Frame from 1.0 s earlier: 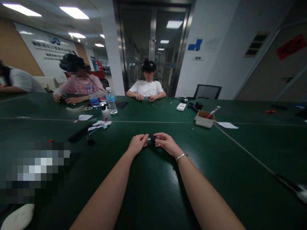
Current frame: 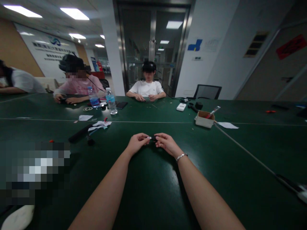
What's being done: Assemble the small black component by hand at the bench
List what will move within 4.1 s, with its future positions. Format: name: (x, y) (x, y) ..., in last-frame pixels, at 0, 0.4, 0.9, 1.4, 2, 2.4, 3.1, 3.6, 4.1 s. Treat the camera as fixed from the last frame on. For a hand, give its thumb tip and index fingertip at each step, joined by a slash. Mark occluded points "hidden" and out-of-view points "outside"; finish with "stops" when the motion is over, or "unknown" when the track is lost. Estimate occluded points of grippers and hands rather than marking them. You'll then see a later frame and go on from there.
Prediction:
left hand: (150, 139)/(150, 138) (150, 136)/(149, 141) (149, 134)/(147, 144) (150, 137)/(149, 138) (150, 136)/(149, 142) (148, 134)/(147, 143) (149, 138)/(149, 136) (149, 136)/(148, 142) (148, 134)/(148, 140)

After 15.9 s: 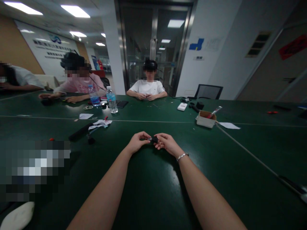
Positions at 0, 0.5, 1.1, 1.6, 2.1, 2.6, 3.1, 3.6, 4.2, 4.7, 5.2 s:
left hand: (151, 141)/(150, 138) (151, 139)/(150, 138) (150, 134)/(148, 140) (149, 133)/(147, 142) (150, 134)/(147, 144) (150, 134)/(150, 138) (152, 138)/(152, 137) (151, 138)/(150, 139) (151, 136)/(147, 143) stops
right hand: (156, 136)/(155, 136) (156, 138)/(155, 135) (155, 141)/(154, 136) (154, 143)/(153, 137) (151, 145)/(149, 140) (152, 142)/(151, 139) stops

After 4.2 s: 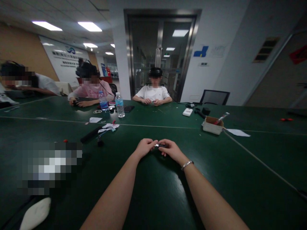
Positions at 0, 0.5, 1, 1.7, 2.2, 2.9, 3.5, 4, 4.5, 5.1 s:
left hand: (158, 141)/(154, 148) (157, 139)/(154, 149) (158, 141)/(155, 148) (157, 140)/(153, 150) (155, 138)/(152, 148) (155, 139)/(154, 147) (152, 136)/(151, 145) (155, 140)/(156, 144) (155, 143)/(157, 139) (155, 140)/(156, 139)
right hand: (158, 149)/(158, 144) (159, 148)/(158, 144) (158, 148)/(158, 144) (158, 149)/(158, 144) (159, 147)/(156, 143) (157, 146)/(158, 143) (156, 146)/(155, 140) (161, 140)/(159, 141) stops

